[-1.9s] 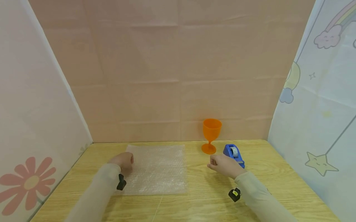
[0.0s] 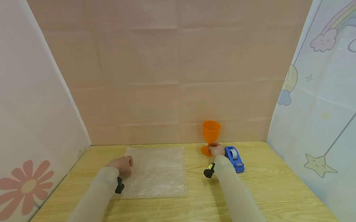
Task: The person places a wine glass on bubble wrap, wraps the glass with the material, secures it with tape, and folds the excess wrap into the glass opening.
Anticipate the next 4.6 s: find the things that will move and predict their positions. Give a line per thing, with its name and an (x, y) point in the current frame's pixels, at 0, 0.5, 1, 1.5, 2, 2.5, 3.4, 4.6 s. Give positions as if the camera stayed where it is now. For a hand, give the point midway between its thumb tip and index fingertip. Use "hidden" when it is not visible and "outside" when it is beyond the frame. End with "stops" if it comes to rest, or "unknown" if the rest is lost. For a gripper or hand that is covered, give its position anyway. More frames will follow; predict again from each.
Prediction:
orange plastic wine glass: (211, 137) (211, 135) (206, 129) (210, 139) (212, 141) (213, 140) (213, 140) (188, 147)
clear bubble wrap sheet: (153, 171) (153, 171) (153, 171) (153, 172) (160, 174) (184, 176) (191, 176) (189, 176)
left hand: (130, 173) (130, 174) (130, 174) (129, 174) (138, 175) (164, 179) (171, 178) (159, 184)
right hand: (212, 148) (211, 143) (206, 141) (210, 152) (212, 152) (213, 152) (214, 152) (188, 163)

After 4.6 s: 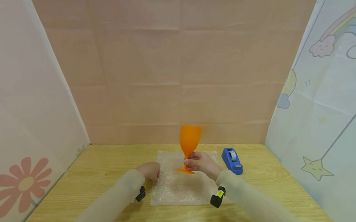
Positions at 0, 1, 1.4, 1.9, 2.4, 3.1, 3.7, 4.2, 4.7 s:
orange plastic wine glass: (189, 147) (171, 170) stops
left hand: (158, 184) (158, 184) (158, 184) (158, 184) (155, 169) (167, 169) (172, 169) (172, 170) (170, 167)
right hand: (188, 163) (171, 187) (170, 188) (169, 188) (170, 188) (171, 188) (172, 188) (184, 167) (179, 167)

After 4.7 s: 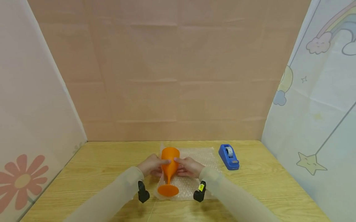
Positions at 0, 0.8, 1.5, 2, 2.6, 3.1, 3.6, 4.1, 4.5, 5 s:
orange plastic wine glass: (170, 168) (174, 167) (177, 168) (176, 168) (177, 167) stops
left hand: (168, 164) (167, 159) (173, 162) stops
right hand: (177, 164) (183, 164) (187, 165) (188, 159) (187, 158) (186, 159) (187, 160) stops

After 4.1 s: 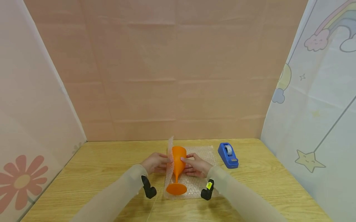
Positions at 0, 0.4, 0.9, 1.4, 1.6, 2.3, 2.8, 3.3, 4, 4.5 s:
right hand: (186, 159) (187, 160) (187, 161) (188, 162) (188, 162) (187, 159) (185, 164) stops

